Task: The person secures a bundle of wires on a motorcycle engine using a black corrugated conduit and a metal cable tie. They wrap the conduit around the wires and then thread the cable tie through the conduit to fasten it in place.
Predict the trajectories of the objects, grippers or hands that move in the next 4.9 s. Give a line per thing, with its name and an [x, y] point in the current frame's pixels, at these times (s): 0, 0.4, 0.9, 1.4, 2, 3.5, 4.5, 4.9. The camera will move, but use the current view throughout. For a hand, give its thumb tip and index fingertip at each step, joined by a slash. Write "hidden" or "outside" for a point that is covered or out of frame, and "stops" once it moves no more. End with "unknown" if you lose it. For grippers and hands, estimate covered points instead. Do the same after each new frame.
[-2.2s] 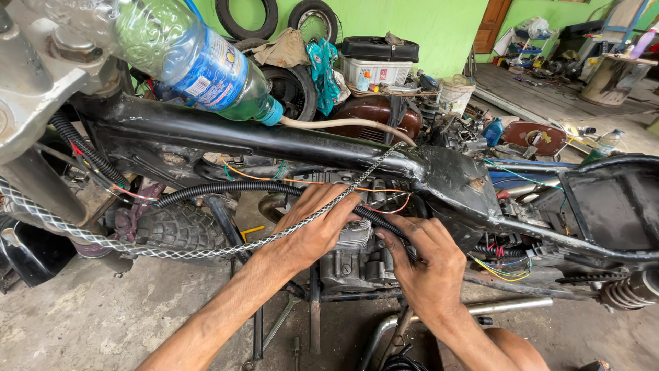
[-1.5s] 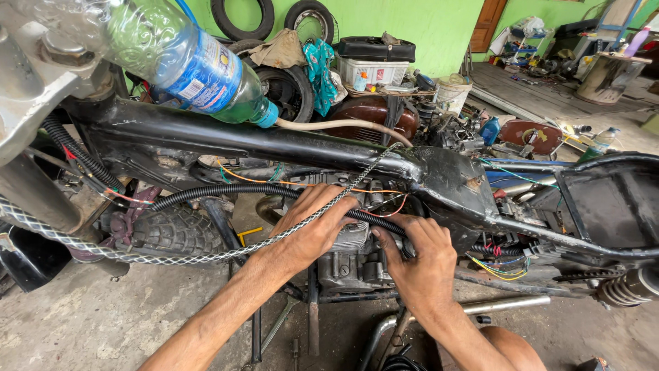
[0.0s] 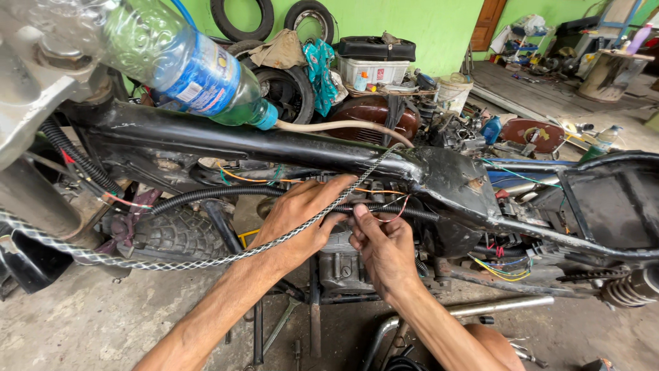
left hand: [339, 216]/[354, 178] [341, 213]/[341, 214] [347, 212]/[342, 216] [351, 221]/[352, 206] [352, 229]/[349, 199] [359, 222]/[360, 204] [361, 210]/[362, 197] [366, 224]/[365, 217]
right hand: [356, 207]/[356, 216] [361, 217]/[358, 215] [374, 215]/[365, 208] [361, 238]/[395, 275] [372, 206]/[368, 200] [376, 208]/[362, 205] [386, 206]/[387, 207] [387, 200]/[375, 205]

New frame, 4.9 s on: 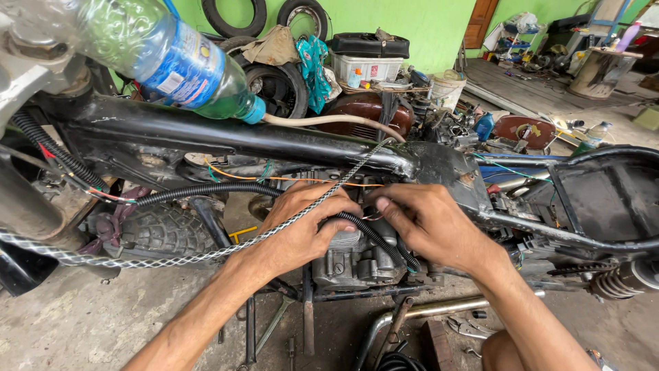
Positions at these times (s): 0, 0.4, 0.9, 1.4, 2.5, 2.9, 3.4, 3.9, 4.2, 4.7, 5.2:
black corrugated conduit: [274, 192] [278, 189] [275, 191] [275, 194] [282, 194] [286, 191] [293, 197] [290, 192] [290, 193] [287, 196] [284, 195]
left hand: [359, 222]/[359, 214] [357, 218]/[360, 208] [358, 211]/[358, 203] [364, 213]/[363, 205] [365, 217]/[366, 208] [369, 217]/[368, 206] [368, 218]/[371, 211] [372, 215]/[370, 203] [366, 219]/[370, 212] [370, 222]/[363, 209] [363, 225]/[368, 215]
right hand: [380, 197]/[368, 203] [374, 205]/[367, 208] [369, 206]/[362, 199] [397, 213]/[387, 225] [388, 213]/[381, 221] [385, 214]/[380, 214] [385, 217]/[387, 214] [385, 208]/[386, 213] [385, 205]/[383, 218] [382, 203]/[383, 225] [388, 201]/[384, 212]

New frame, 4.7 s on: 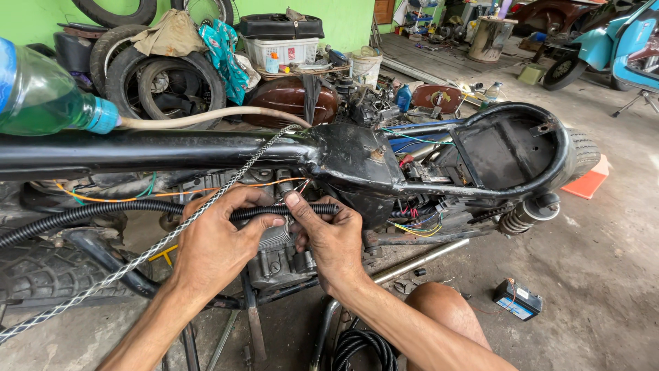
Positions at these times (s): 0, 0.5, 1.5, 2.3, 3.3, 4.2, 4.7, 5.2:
black corrugated conduit: [175, 208] [175, 207] [167, 210] [155, 206] [162, 209] [172, 212] stops
left hand: [279, 217]/[269, 205] [274, 221]/[276, 210] [265, 227]/[274, 211] [268, 210]/[269, 198] [275, 199]/[263, 199] [279, 207]/[269, 201] [279, 200]/[271, 199] [278, 199]/[272, 200]
right hand: [289, 195]/[297, 216] [296, 191]/[296, 203] [290, 200]/[294, 213] [287, 200]/[279, 205] [279, 207]/[279, 191] [281, 196]/[279, 194] [290, 209]/[278, 193] [287, 205]/[281, 187]

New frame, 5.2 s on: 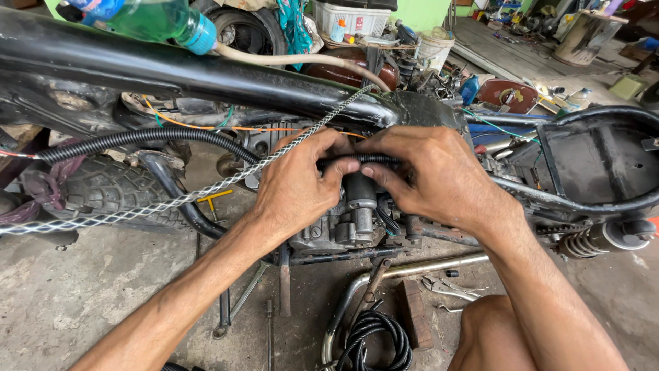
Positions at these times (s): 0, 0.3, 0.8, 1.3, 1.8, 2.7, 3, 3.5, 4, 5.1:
left hand: [352, 162]/[345, 162] [352, 174]/[346, 165] [361, 169]/[356, 158] [359, 167]/[352, 155] [361, 167]/[355, 154] [369, 169]/[363, 155] [364, 165]/[365, 151] [366, 163]/[369, 149] [368, 165]/[368, 151] [370, 166]/[367, 151]
right hand: [365, 169]/[359, 148] [364, 174]/[359, 157] [374, 174]/[375, 152] [372, 174]/[381, 153] [378, 172]/[382, 155] [380, 174]/[391, 126] [378, 171]/[383, 128] [381, 170]/[382, 117] stops

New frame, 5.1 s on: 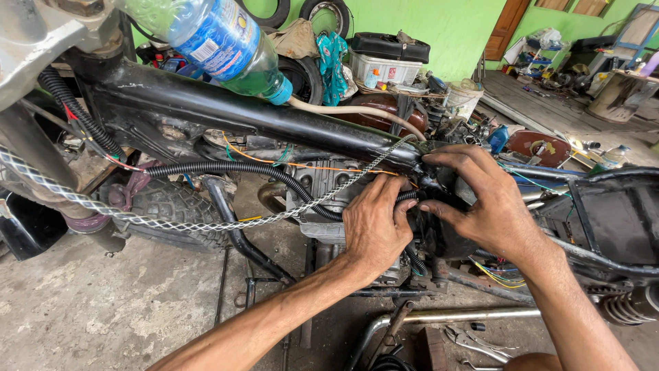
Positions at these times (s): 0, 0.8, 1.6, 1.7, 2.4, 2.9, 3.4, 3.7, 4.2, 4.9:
left hand: [407, 203]/[405, 189] [407, 197]/[404, 178] [393, 197]/[398, 182] [392, 194]/[396, 182] [393, 190]/[391, 185] [394, 197]/[392, 189] [392, 203]/[400, 183] [389, 203]/[401, 190] [392, 199]/[399, 188] [396, 198]/[402, 185]
right hand: [420, 206]/[427, 161] [422, 199]/[434, 167] [417, 195]/[413, 181] [415, 195]/[413, 183] [411, 196]/[412, 183] [405, 190]/[407, 184] [404, 188]/[407, 186] stops

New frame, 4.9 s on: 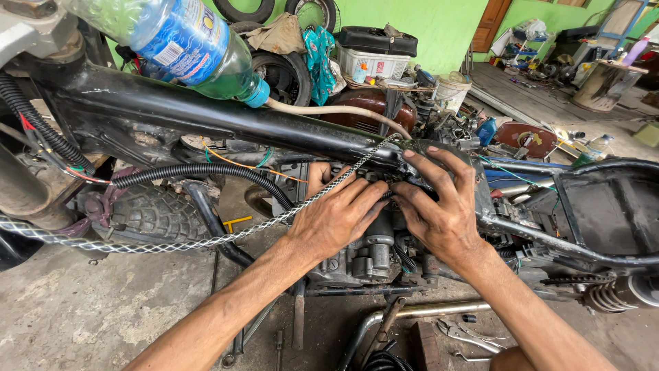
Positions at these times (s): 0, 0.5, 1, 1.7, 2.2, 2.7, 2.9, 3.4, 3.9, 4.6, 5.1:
black corrugated conduit: [281, 197] [282, 198] [284, 197] [281, 199] [279, 198] [277, 197] [276, 196] [271, 195] [265, 188] [258, 184] [248, 178]
left hand: [382, 200]/[388, 187] [383, 204]/[390, 192] [388, 201]/[396, 186] [385, 206]/[383, 187] [387, 203]/[384, 187] [382, 204]/[376, 189] [382, 203]/[377, 188] [379, 207]/[375, 179] [355, 206]/[352, 198] [350, 201]/[349, 198] [333, 202]/[333, 196]
right hand: [396, 189]/[396, 187] [396, 188]/[398, 192] [397, 188]/[400, 187] [390, 192]/[394, 187] [386, 192]/[395, 186] [386, 194]/[390, 188] [387, 193]/[390, 188] [384, 195]/[384, 191] [380, 195]/[382, 190] [371, 200]/[372, 194] [370, 201]/[368, 192]

